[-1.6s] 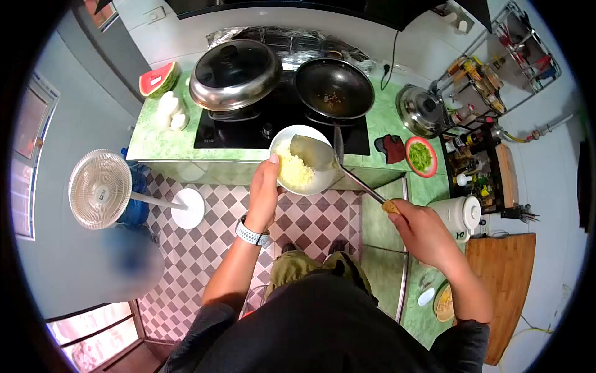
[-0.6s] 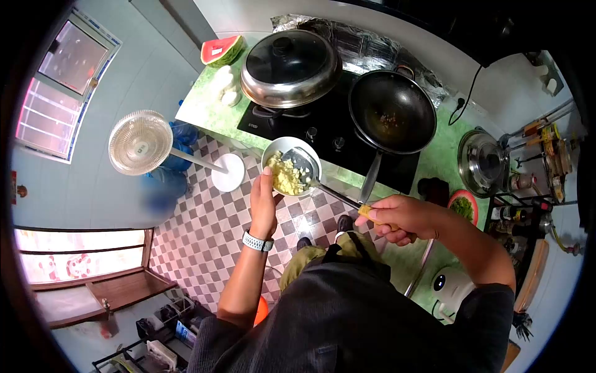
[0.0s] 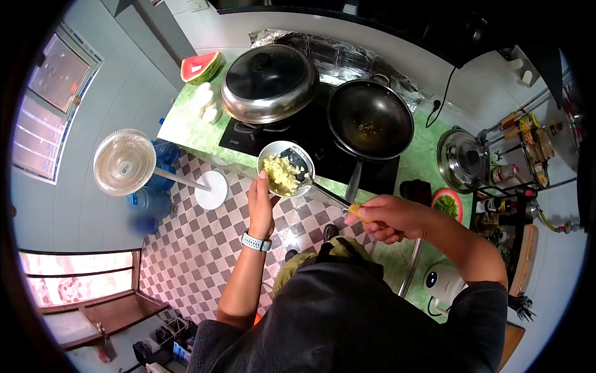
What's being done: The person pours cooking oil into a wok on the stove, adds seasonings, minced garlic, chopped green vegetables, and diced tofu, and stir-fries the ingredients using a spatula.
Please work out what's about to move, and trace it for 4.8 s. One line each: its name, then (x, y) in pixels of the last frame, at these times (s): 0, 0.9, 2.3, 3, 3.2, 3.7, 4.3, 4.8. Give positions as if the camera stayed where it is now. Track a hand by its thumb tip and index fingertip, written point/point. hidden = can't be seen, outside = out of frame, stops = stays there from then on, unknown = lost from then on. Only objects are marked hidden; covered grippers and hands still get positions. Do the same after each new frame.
white garlic bowl: (285, 169) (321, 137) (293, 153) (331, 140) (329, 141) (325, 143) (325, 132) (310, 172)
metal spatula with wooden handle: (327, 192) (375, 146) (394, 118) (374, 145) (366, 158) (365, 163) (398, 123) (399, 125)
left hand: (260, 174)/(273, 175) (298, 137)/(311, 141) (266, 155)/(281, 154) (306, 133)/(319, 141) (307, 136)/(318, 148) (304, 139)/(313, 149) (298, 135)/(309, 136) (275, 172)/(290, 168)
right hand: (362, 213)/(351, 223) (409, 173)/(397, 186) (421, 149)/(422, 140) (408, 186)/(409, 172) (401, 188)/(400, 185) (403, 183)/(390, 190) (418, 154)/(416, 149) (409, 152)/(411, 148)

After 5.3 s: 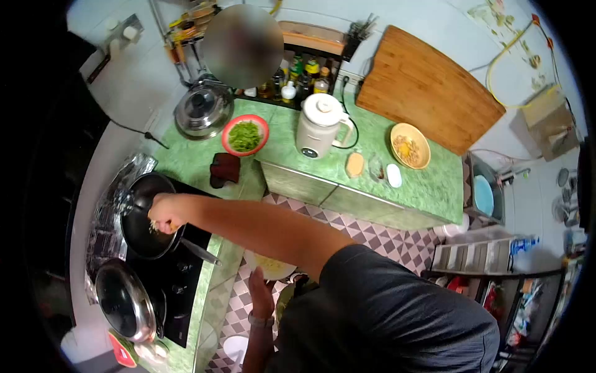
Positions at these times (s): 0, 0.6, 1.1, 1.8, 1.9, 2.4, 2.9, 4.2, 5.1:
white garlic bowl: (271, 265) (375, 148) (374, 125) stops
metal spatula with wooden handle: (140, 211) (159, 208) (201, 140) (146, 196) (145, 204) (152, 211) (148, 202) (160, 226) (166, 210)
left hand: (257, 269)/(265, 263) (369, 151)/(372, 155) (373, 136)/(372, 142) (275, 246)/(280, 241) (241, 275)/(245, 271) (203, 253)/(209, 250) (204, 246)/(209, 242) (202, 251)/(199, 256) (189, 246)/(206, 240)
right hand: (146, 221)/(154, 220) (153, 210)/(165, 217) (215, 145)/(221, 151) (170, 189)/(167, 185) (164, 197)/(157, 192) (171, 195)/(164, 193) (162, 187)/(162, 185) (175, 220)/(175, 215) (186, 217)/(184, 212)

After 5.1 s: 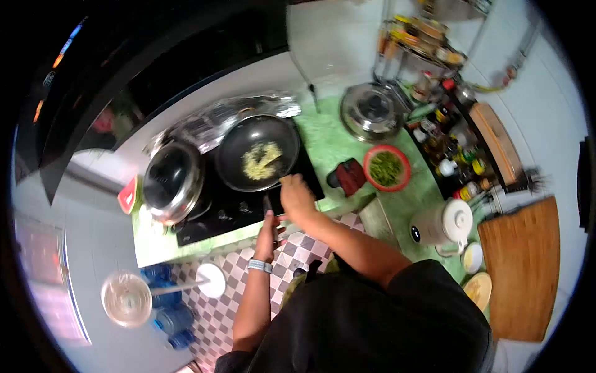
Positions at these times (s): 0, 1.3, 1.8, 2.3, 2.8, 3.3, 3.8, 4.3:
metal spatula with wooden handle: (278, 171) (263, 181) (237, 188) (240, 194) (237, 193) (243, 193) stops
red-rimmed floral plate: (386, 168) (384, 155) (303, 134) (266, 132) (244, 115) (253, 111) (256, 113) (400, 169)
left hand: (269, 213)/(285, 220) (267, 214)/(276, 215) (257, 213)/(266, 212) stops
right hand: (289, 191)/(291, 185) (399, 174)/(396, 177) (330, 141)/(327, 146) (282, 126)/(285, 126) (261, 111)/(265, 110) (271, 106)/(273, 106) (279, 111)/(287, 112) (401, 175)/(400, 175)

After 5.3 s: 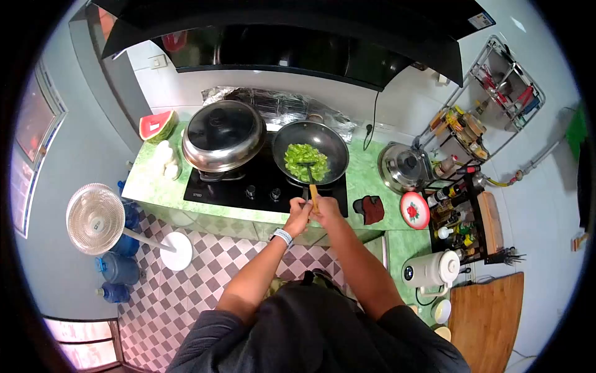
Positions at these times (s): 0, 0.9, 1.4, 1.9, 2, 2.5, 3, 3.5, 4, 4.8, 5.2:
metal spatula with wooden handle: (311, 181) (347, 146) (325, 151) (320, 162) (326, 159) (336, 137) (335, 147) (351, 142) (322, 152) (321, 164) (339, 156)
left hand: (312, 204)/(304, 204) (299, 210)/(298, 215) (300, 208)/(298, 217) (302, 208)/(297, 215) (301, 208)/(296, 214) (302, 208)/(295, 213) (303, 209)/(299, 217) stops
right hand: (315, 197)/(312, 199) (357, 148)/(367, 154) (331, 152)/(340, 156) (332, 171)/(339, 171) (338, 172)/(345, 173) (340, 144)/(345, 143) (356, 158)/(354, 153) (360, 140)/(369, 143) (334, 156)/(336, 153) (338, 172)/(334, 167) (358, 160)/(355, 156)

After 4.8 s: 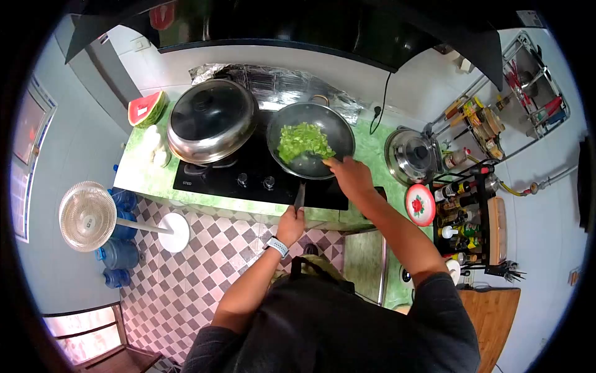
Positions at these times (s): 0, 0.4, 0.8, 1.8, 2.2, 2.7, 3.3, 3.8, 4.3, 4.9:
metal spatula with wooden handle: (319, 159) (341, 148) (347, 125) (323, 152) (322, 134) (325, 129) (348, 162) (353, 142) (330, 143) (326, 156)
right hand: (339, 169)/(334, 161) (363, 154)/(359, 149) (361, 126)/(369, 126) (338, 167)/(339, 158) (337, 142)/(337, 136) (344, 134)/(334, 130) (366, 170)/(357, 161) (364, 134)/(373, 138) (344, 153)/(344, 150) (342, 175)/(336, 165)

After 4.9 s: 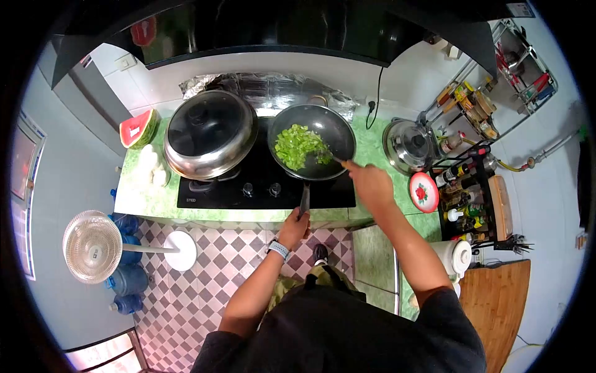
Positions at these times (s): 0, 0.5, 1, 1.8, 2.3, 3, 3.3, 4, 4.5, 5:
metal spatula with wooden handle: (334, 157) (345, 159) (348, 128) (329, 162) (308, 155) (353, 137) (329, 132) (322, 134) (341, 161) (350, 146)
black wok with long handle: (311, 143) (310, 142) (318, 140) (317, 142) (300, 153) (299, 154) (310, 147) (321, 141) stops
right hand: (352, 174)/(345, 165) (371, 167)/(361, 161) (361, 121)/(365, 124) (353, 171)/(346, 163) (334, 161)/(332, 152) (373, 131)/(376, 136) (345, 125)/(350, 129) (342, 139)/(329, 133) (367, 169)/(356, 160) (374, 159)/(366, 153)

